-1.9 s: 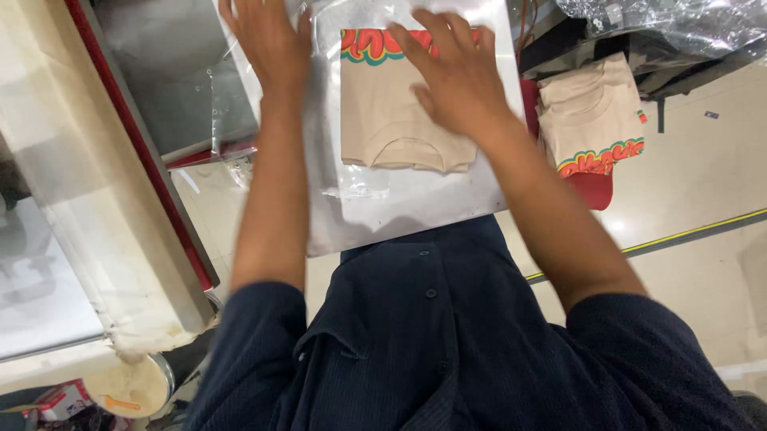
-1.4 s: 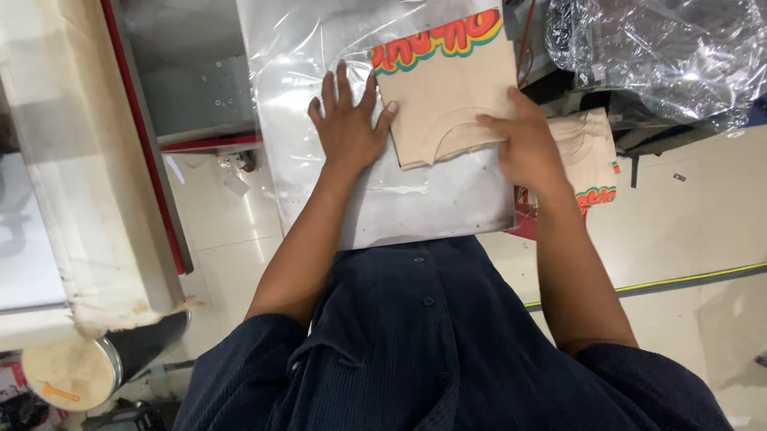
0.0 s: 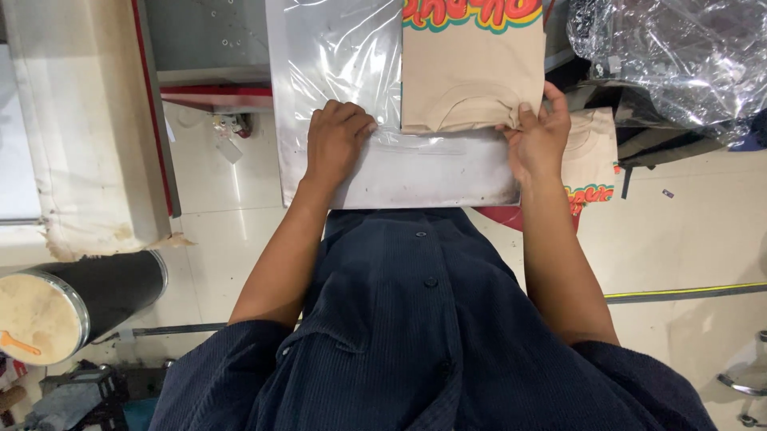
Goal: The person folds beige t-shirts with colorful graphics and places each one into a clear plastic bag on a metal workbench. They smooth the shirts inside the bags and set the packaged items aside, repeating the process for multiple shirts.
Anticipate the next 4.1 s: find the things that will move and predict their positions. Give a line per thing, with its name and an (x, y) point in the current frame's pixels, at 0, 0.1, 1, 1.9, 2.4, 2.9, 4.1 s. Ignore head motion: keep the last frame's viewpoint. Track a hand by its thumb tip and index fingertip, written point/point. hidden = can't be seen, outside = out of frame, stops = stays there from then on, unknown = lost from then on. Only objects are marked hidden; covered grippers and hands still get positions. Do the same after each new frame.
folded beige t-shirt with colorful graphic: (472, 57) (472, 60) (482, 86) (471, 84) (519, 95) (483, 198) (481, 103)
clear plastic bag: (366, 66) (365, 70) (377, 79) (375, 87) (382, 82) (403, 69) (439, 61)
left hand: (374, 128)/(371, 124) (373, 134)/(370, 126) (432, 129)/(438, 107) (364, 163)/(367, 158) (386, 167)/(375, 146) (372, 164)/(400, 131) (437, 177)/(474, 138)
right hand: (523, 104)/(538, 82) (524, 103)/(538, 81) (434, 153)/(450, 88) (450, 135)/(457, 90) (548, 145)/(535, 110) (504, 210)/(482, 177) (475, 165)/(480, 122)

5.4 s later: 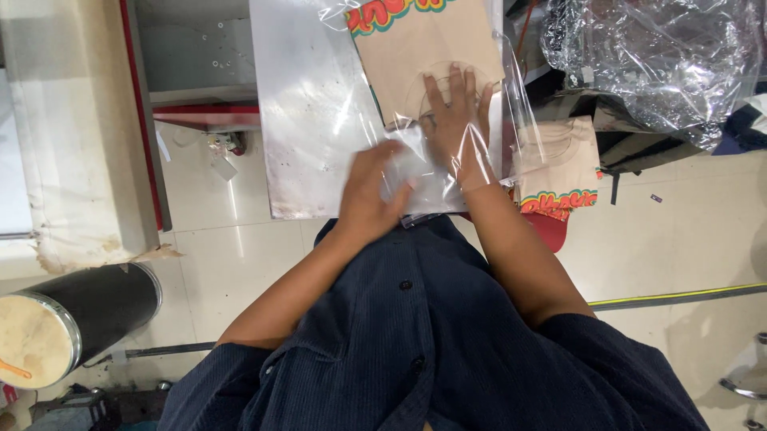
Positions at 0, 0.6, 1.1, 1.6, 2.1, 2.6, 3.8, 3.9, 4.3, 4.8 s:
folded beige t-shirt with colorful graphic: (425, 54) (414, 35) (402, 63) (402, 63) (402, 63) (402, 63) (402, 63) (402, 63) (402, 51) (396, 17)
clear plastic bag: (431, 96) (433, 88) (424, 92) (421, 111) (420, 114) (419, 113) (401, 126) (401, 126) (402, 85) (402, 70)
left hand: (412, 184)/(400, 149) (393, 170)/(388, 153) (367, 175)/(357, 167) (355, 187)/(357, 191) (361, 178)/(367, 177) (361, 173)/(364, 174) (307, 214)/(323, 187) (313, 214)/(327, 183) (314, 149)/(320, 154) (325, 81)/(325, 76)
right hand: (423, 119)/(431, 71) (420, 88)/(411, 48) (404, 196)/(411, 143) (407, 187)/(410, 176) (368, 204)/(366, 193) (368, 203)/(363, 191) (633, 209)/(653, 180) (546, 193)/(547, 168) (503, 140)/(502, 144) (484, 79)/(483, 82)

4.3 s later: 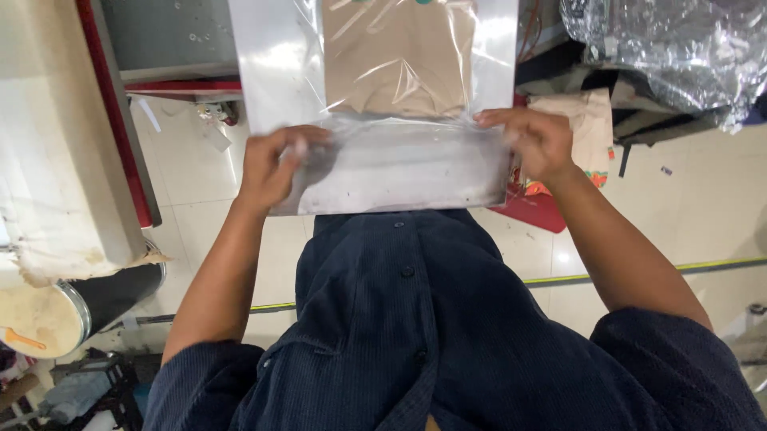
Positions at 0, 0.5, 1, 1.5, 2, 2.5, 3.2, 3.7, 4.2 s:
folded beige t-shirt with colorful graphic: (398, 50) outside outside (391, 1) outside outside outside outside (396, 37)
clear plastic bag: (401, 62) (402, 43) (403, 37) (400, 41) (399, 31) (397, 27) (399, 26) (402, 25) (403, 48)
left hand: (306, 136)/(313, 140) (315, 56)/(315, 50) (299, 93)/(306, 103) (288, 21)/(300, 34) (305, 4)/(302, 15) (400, 12)/outside (396, 14)/outside (390, 13)/outside (379, 47)/outside
right hand: (510, 124)/(509, 128) (493, 53)/(492, 57) (522, 63)/(519, 63) outside outside (405, 15)/outside (405, 13)/outside outside (463, 3)/outside

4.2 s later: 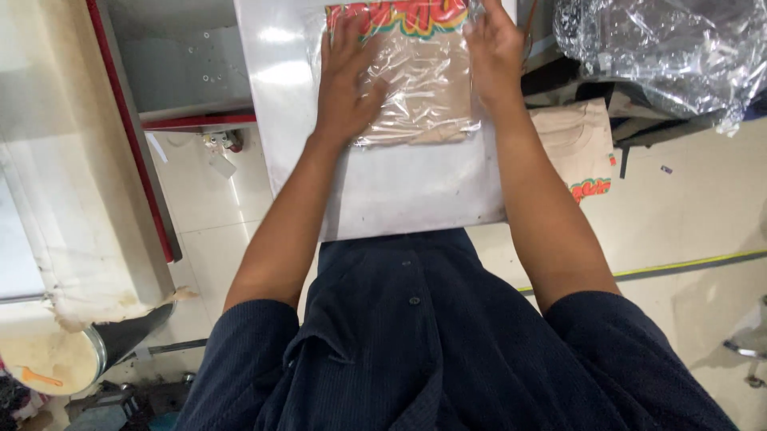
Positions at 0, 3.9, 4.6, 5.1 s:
folded beige t-shirt with colorful graphic: (405, 74) outside outside outside
clear plastic bag: (405, 77) outside outside outside
folded beige t-shirt with colorful graphic: (575, 148) (575, 148) (575, 148) (559, 167)
left hand: (382, 77)/(375, 29) outside (508, 203)/(510, 190) (533, 165)/(541, 124)
right hand: (461, 33)/outside outside (502, 205)/(515, 191) (534, 182)/(566, 191)

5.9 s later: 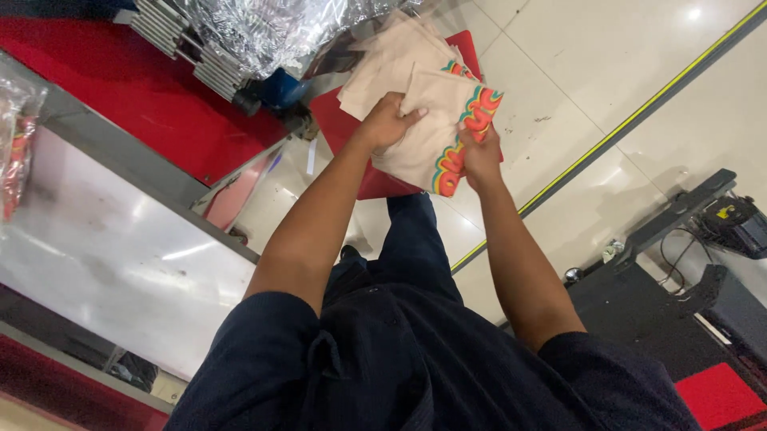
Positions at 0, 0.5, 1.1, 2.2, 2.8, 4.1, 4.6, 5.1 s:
folded beige t-shirt with colorful graphic: (437, 129) (369, 150) (285, 95) (177, 326) (167, 344) stops
clear plastic bag: hidden hidden outside (213, 233) (207, 211) (174, 301) outside (89, 300)
left hand: (433, 108)/(427, 103) (347, 138)/(354, 125) (282, 98)/(297, 82) (198, 300)/(188, 281) (146, 328)/(153, 305) (154, 336)/(118, 342) outside (196, 311)/(113, 362)
right hand: (459, 119)/(461, 107) (448, 54)/(430, 45) outside (215, 309)/(197, 305) (239, 142)/(232, 130) (93, 297)/(99, 288) outside outside

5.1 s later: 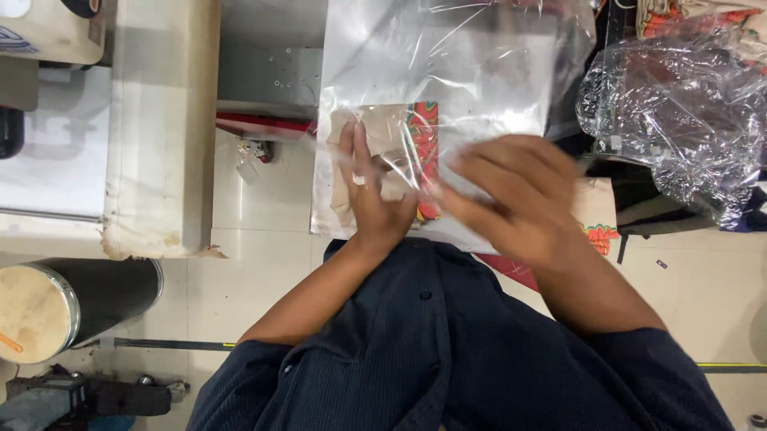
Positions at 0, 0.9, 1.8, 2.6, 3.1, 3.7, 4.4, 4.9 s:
folded beige t-shirt with colorful graphic: (383, 162) (397, 186) (425, 188) (447, 181) (458, 184) (452, 195) (447, 206) (455, 207)
clear plastic bag: (449, 84) (431, 114) (397, 130) (384, 128) (377, 117) (398, 110) (386, 95) (389, 112)
left hand: (418, 169)/(361, 123) (375, 155)/(355, 144) (388, 193)/(388, 186) (434, 221)/(433, 198) (379, 170)/(379, 161) (367, 171)/(400, 148) (368, 157)/(404, 121) (378, 192)/(430, 159)
right hand: (443, 186)/(437, 180) (447, 183)/(444, 179) (444, 173)/(438, 152) (436, 259)/(453, 191) (479, 234)/(471, 208) (497, 244)/(489, 205) (500, 249)/(480, 203) (501, 233)/(484, 199)

